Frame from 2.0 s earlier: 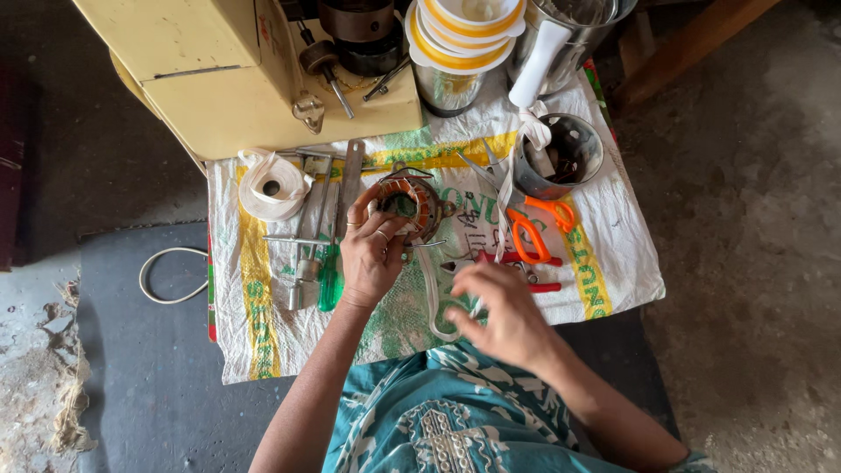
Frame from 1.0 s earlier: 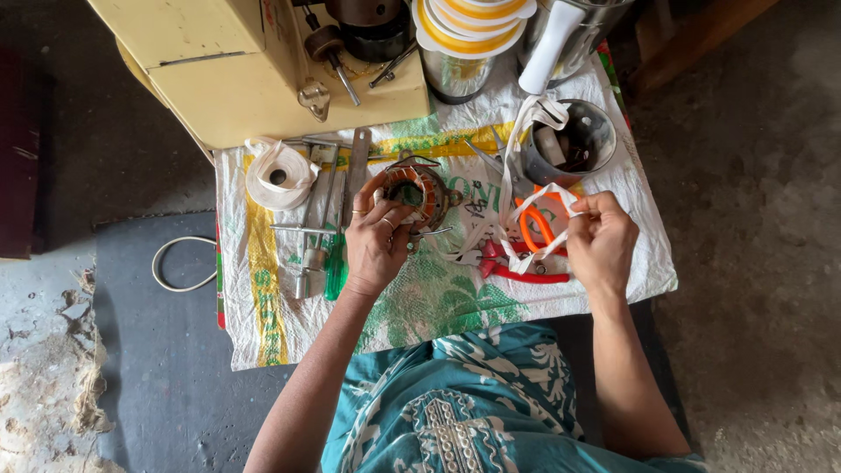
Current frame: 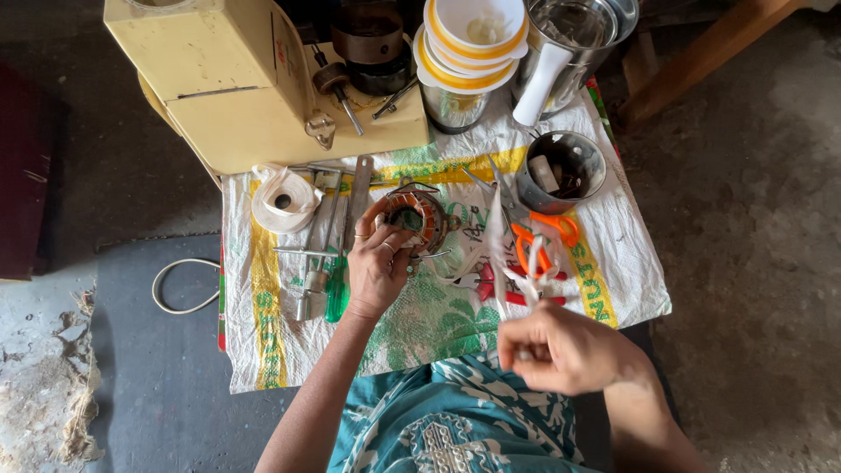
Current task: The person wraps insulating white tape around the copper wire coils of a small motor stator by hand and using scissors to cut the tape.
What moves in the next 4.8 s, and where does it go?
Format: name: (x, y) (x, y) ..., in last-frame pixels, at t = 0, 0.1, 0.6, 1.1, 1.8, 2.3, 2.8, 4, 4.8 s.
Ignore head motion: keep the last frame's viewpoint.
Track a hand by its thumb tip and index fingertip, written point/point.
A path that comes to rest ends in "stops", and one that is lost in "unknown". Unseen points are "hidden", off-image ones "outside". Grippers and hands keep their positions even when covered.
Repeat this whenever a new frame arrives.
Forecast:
long strip of white tape: (526, 276) (529, 280) (553, 287) stops
right hand: (518, 372)/(520, 376) (511, 377)/(505, 363) (512, 216)/(522, 191) (525, 211)/(526, 206) (452, 259)/(457, 267) (450, 259)/(457, 268) (445, 260)/(452, 267) (442, 247)/(452, 259) (440, 245)/(449, 257)

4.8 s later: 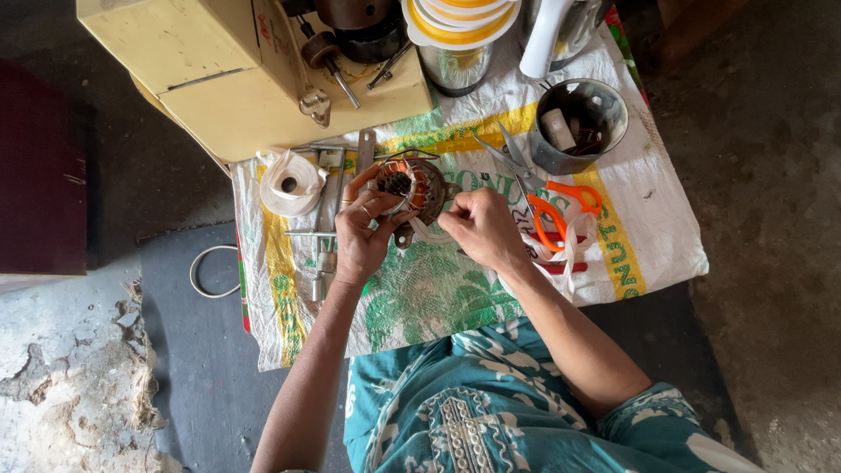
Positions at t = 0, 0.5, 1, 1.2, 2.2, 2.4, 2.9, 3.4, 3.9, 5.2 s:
long strip of white tape: (570, 250) (565, 250) (518, 288) (521, 284) (520, 282) (514, 282) (513, 283) (502, 278) (486, 209) (475, 124)
right hand: (444, 217)/(455, 229) (448, 231)/(447, 225) (434, 199)/(422, 188) (422, 210)/(408, 207) (415, 187)/(404, 197) (402, 188)/(402, 193) (404, 182)/(405, 186) (408, 122)/(417, 131) (585, 49)/(585, 60) (560, 22)/(558, 19)

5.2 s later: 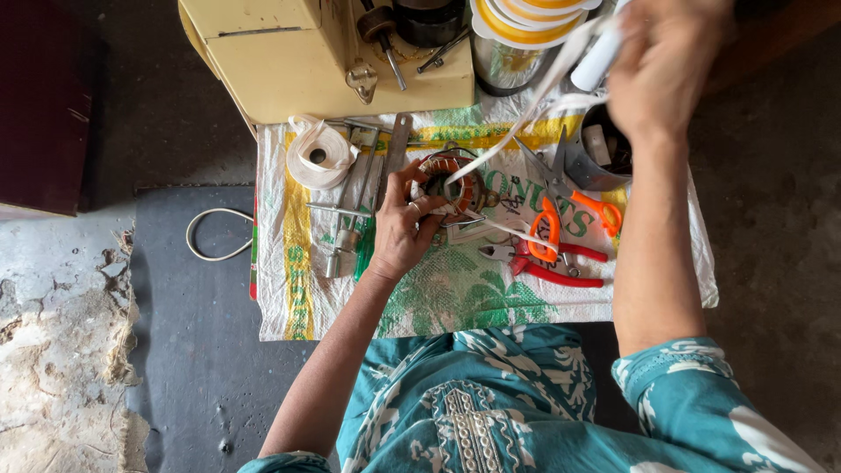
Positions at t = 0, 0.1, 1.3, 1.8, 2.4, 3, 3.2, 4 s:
long strip of white tape: (523, 121) (497, 124) (473, 153) (487, 250) (517, 119) (500, 135) (500, 135) (539, 103)
right hand: (629, 33)/(629, 30) (557, 90)/(564, 75) (494, 189)/(494, 172) (448, 164)/(448, 162) (640, 17)/(646, 11) (487, 210)/(485, 204) (496, 172)/(493, 167) (446, 163)/(448, 166)

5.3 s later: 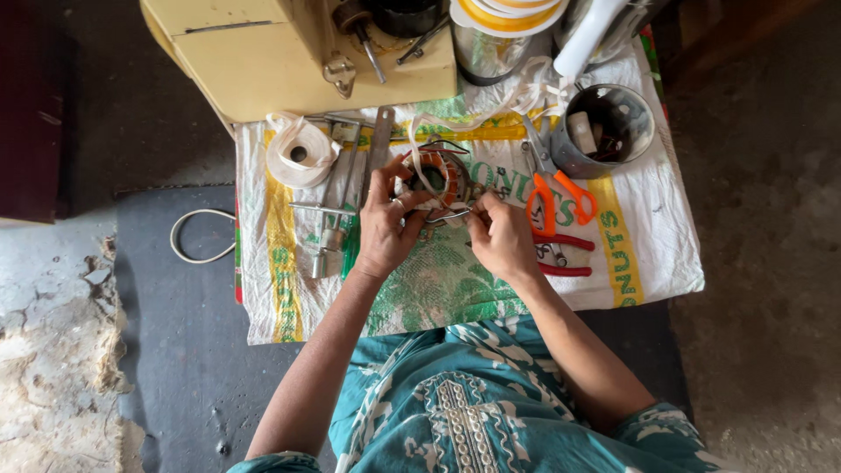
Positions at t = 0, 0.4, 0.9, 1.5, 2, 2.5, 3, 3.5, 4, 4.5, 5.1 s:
right hand: (476, 215)/(476, 217) (469, 211)/(466, 205) (458, 223)/(463, 216) (448, 224)/(449, 219) (466, 236)/(459, 235) (469, 229)/(462, 235) (450, 225)/(467, 231) (464, 213)/(464, 212) (472, 211)/(471, 205) (470, 214)/(465, 201) (464, 206)/(465, 211)

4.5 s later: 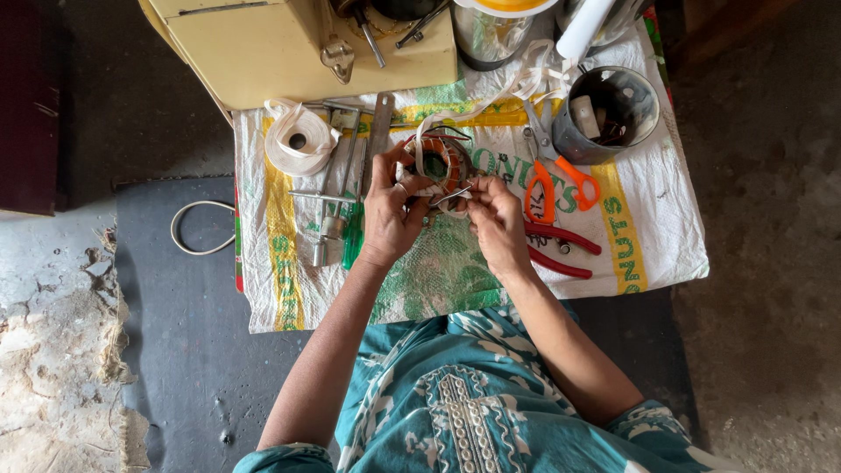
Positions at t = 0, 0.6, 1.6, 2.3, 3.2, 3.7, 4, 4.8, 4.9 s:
long strip of white tape: (473, 113) (474, 112) (474, 112) (432, 129) (434, 119) (417, 103) (424, 102) (500, 103) (500, 118)
right hand: (470, 203)/(466, 190) (465, 196)/(466, 200) (470, 197)/(473, 199) (426, 161)/(437, 149) (427, 131)/(435, 128) (409, 104)/(414, 101) (418, 89)/(423, 91) (507, 108)/(515, 95) (497, 164)/(524, 135)

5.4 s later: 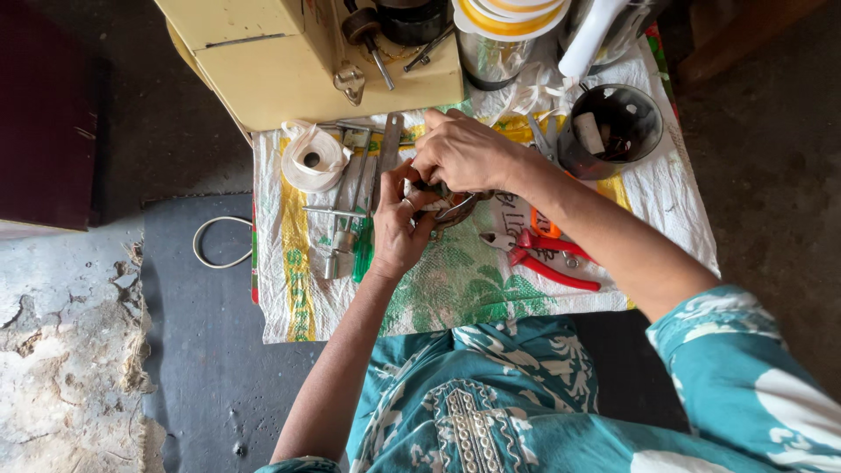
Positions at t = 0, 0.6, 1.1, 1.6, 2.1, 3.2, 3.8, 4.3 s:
long strip of white tape: (519, 102) (510, 108) (513, 105) (512, 107) (516, 103) (412, 123) (387, 81) hidden
right hand: (437, 170)/(432, 178) (452, 189)/(448, 187) (448, 179)/(443, 183) (432, 182)/(435, 186) (435, 183)/(446, 166) (388, 72)/(403, 80) (361, 20)/(352, 1) unknown

